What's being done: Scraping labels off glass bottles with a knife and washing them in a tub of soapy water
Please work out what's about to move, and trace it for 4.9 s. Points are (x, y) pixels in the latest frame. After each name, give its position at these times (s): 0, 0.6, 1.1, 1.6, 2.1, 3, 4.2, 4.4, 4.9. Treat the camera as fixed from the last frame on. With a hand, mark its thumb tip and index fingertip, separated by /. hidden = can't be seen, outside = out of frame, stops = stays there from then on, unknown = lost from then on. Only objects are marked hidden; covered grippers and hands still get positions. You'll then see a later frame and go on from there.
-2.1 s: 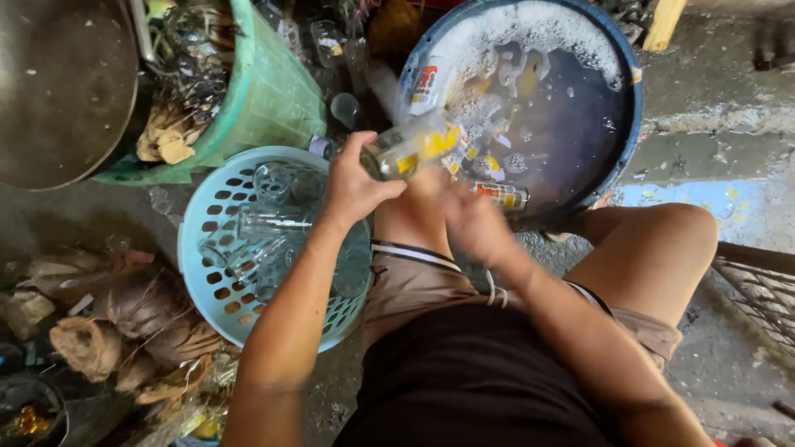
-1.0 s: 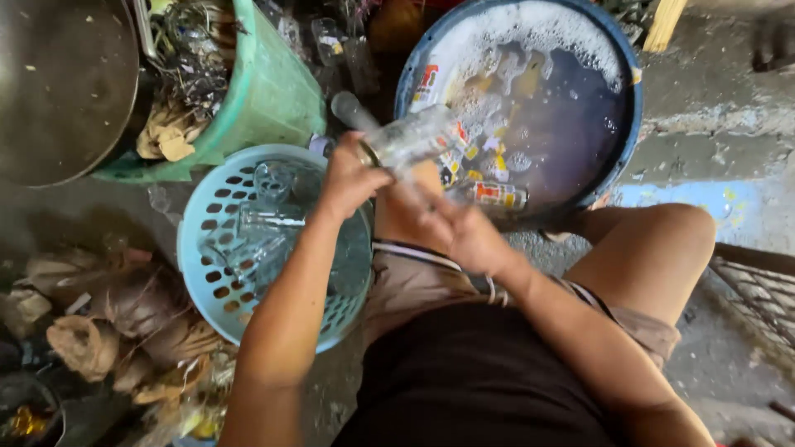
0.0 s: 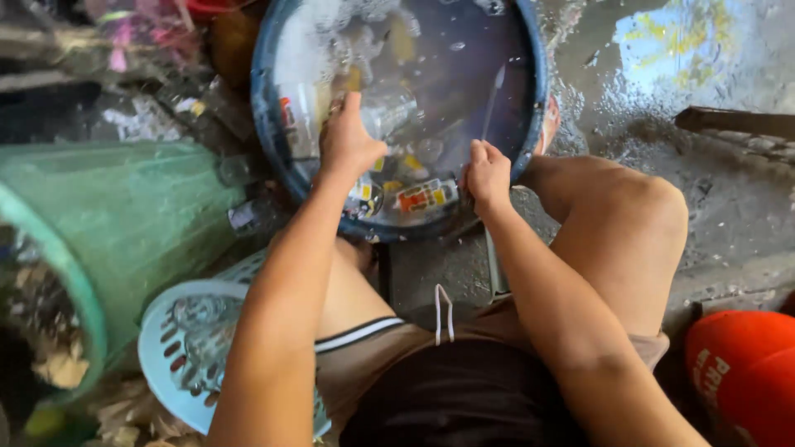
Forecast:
kitchen knife: (488, 124) (400, 159) (250, 266) (254, 256) (256, 291) (286, 250) (284, 273) (433, 161) (427, 143)
clear glass jar with label scraps: (379, 117) (363, 134) (285, 250) (278, 253) (288, 247) (283, 250) (308, 224) (341, 170) (371, 112)
left hand: (375, 146)/(361, 105) (358, 168)/(327, 130) (289, 291)/(239, 253) (283, 302)/(234, 267) (290, 299)/(243, 269) (296, 296)/(248, 262) (302, 277)/(259, 233) (334, 215)/(292, 169) (376, 135)/(352, 94)
right hand: (471, 140)/(469, 144) (401, 194)/(400, 178) (320, 314)/(305, 280) (324, 304)/(310, 264) (314, 332)/(301, 292) (316, 288)/(314, 250) (334, 316)/(322, 277) (421, 177)/(422, 171) (440, 186)/(442, 193)

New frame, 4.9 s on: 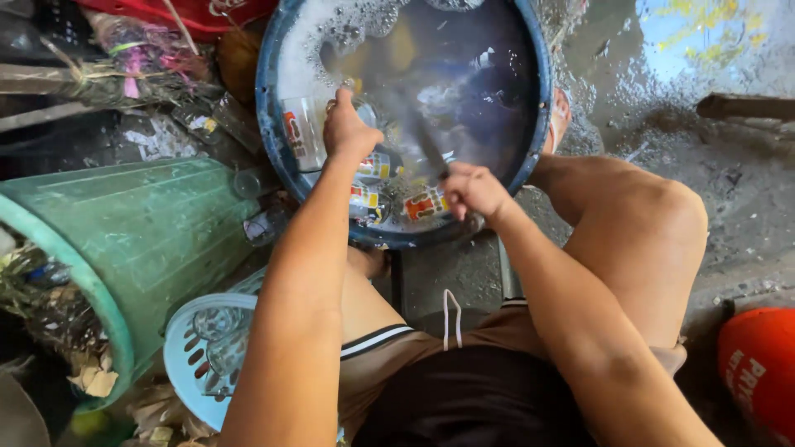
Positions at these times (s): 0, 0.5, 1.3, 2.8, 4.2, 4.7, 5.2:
kitchen knife: (429, 147) (390, 168) (353, 262) (269, 318) (299, 307) (262, 309) (472, 135)
clear glass jar with label scraps: (373, 118) (320, 156) (280, 299) (300, 278) (273, 294) (280, 268) (345, 160)
left hand: (378, 141)/(353, 101) (338, 190)/(296, 160) (302, 326)/(236, 282) (302, 323)/(295, 320) (288, 324)/(233, 299) (293, 308)/(245, 284) (333, 194)/(317, 150)
right hand: (444, 190)/(446, 197) (406, 221)/(399, 187) (378, 284)/(377, 284) (342, 348)/(328, 331) (343, 330)/(335, 311) (331, 344)/(326, 337) (468, 148)/(466, 152)

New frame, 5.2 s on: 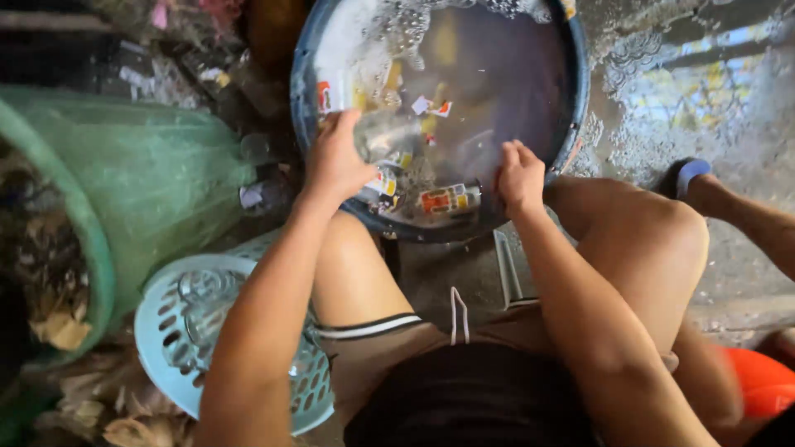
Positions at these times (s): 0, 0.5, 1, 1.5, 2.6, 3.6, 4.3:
kitchen knife: (507, 137) (461, 129) (473, 156) (501, 127) (490, 170) (614, 51) (626, 44)
clear glass jar with label scraps: (388, 134) (412, 102) (390, 144) (117, 430) (221, 286) hidden hidden
left hand: (368, 167)/(361, 118) (398, 135)/(387, 83) (376, 170)/(361, 112) (174, 420)/(108, 392) (270, 281)/(194, 271) (483, 157)/(483, 133) (495, 139)/(493, 135)
right hand: (501, 149)/(496, 152) (448, 172)/(448, 159) (470, 179)/(468, 161) (504, 162)/(509, 159) (494, 195)/(497, 211) (596, 58)/(593, 58) (610, 57)/(615, 25)

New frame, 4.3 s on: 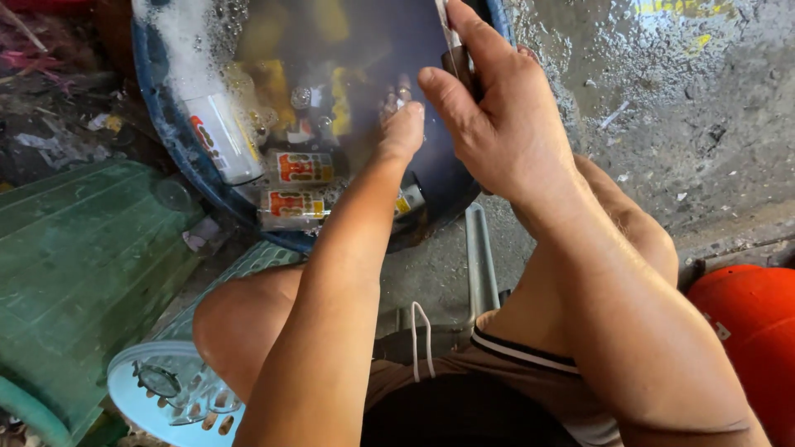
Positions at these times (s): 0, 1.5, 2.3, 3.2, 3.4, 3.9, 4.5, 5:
kitchen knife: (450, 37) (431, 23) (310, 247) (161, 345) (150, 378) (290, 259) (179, 402) (241, 326)
glass jar with yellow and red label: hidden (414, 121) (237, 215) (206, 331) (215, 347) (211, 340) (213, 337) (218, 352)
left hand: (423, 107)/(422, 100) (410, 150)/(385, 109) (210, 222)/(157, 179) (246, 362)/(176, 343) (236, 363)/(167, 354) (231, 366)/(161, 346) (243, 373)/(177, 349) (243, 383)/(171, 356)
right hand: (427, 68)/(428, 7) (415, 62)/(402, 27) (335, 263)/(342, 270) (279, 371)/(256, 352) (252, 400)/(233, 365) (298, 297)/(302, 256) (253, 431)/(234, 383) (264, 364)/(255, 324)

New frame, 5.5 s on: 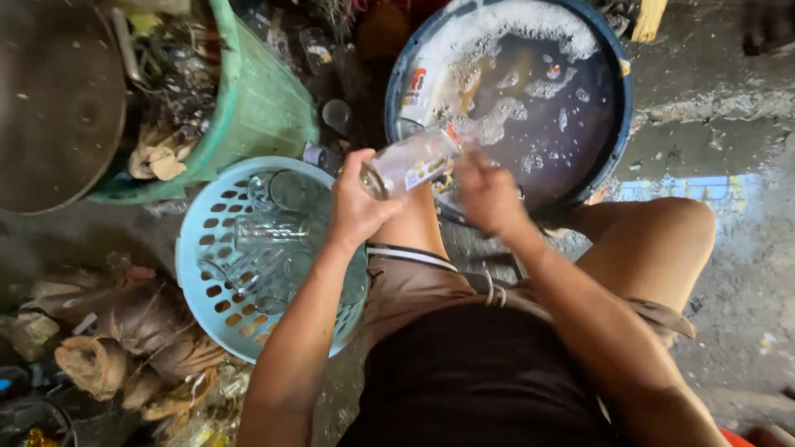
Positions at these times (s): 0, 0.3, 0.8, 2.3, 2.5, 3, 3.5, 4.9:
kitchen knife: (460, 147) (457, 147) (441, 157) (387, 180) (404, 172) (571, 166) (526, 135) (445, 159)
glass jar with yellow and red label: (411, 163) (413, 159) (409, 154) (413, 154) (422, 148) (484, 113) (483, 112) (397, 165)
left hand: (402, 204)/(377, 155) (406, 198)/(378, 154) (397, 189)/(370, 154) (403, 184)/(377, 157) (408, 175)/(388, 156) (477, 133)/(466, 101) (480, 130)/(462, 99) (379, 202)/(367, 148)
right hand: (454, 197)/(447, 177) (445, 197)/(448, 170) (441, 192)/(439, 169) (436, 223)/(428, 224) (441, 206)/(437, 176) (541, 179)/(538, 181) (507, 171)/(504, 157) (437, 199)/(437, 168)

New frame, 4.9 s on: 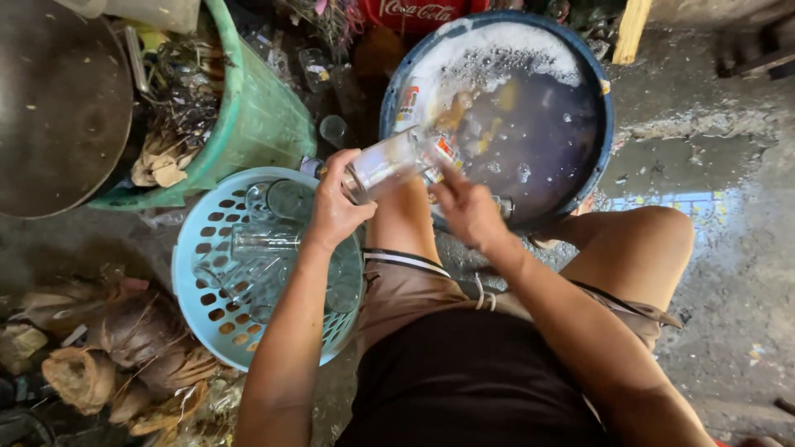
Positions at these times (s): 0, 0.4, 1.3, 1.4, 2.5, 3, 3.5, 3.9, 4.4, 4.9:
kitchen knife: (435, 159) (437, 149) (377, 195) (404, 163) (444, 150) (445, 142) (444, 156) (416, 169) (416, 163) (429, 171)
glass jar with yellow and red label: (389, 165) (389, 162) (404, 154) (398, 154) (399, 158) (394, 160) (387, 155) (394, 162) (384, 161) (395, 160)
left hand: (371, 201)/(360, 148) (383, 201)/(357, 147) (393, 184)/(372, 162) (399, 189)/(370, 156) (403, 192)/(365, 153) (394, 193)/(364, 161) (390, 193)/(358, 159) (391, 200)/(365, 158) (386, 196)/(358, 158) (394, 195)/(360, 154)
right hand: (427, 197)/(427, 167) (450, 190)/(449, 198) (409, 239)/(404, 212) (430, 208)/(426, 184) (440, 195)/(439, 174) (437, 203)/(435, 178) (442, 201)/(440, 180) (430, 215)/(422, 191) (426, 208)/(423, 183) (431, 216)/(422, 198)

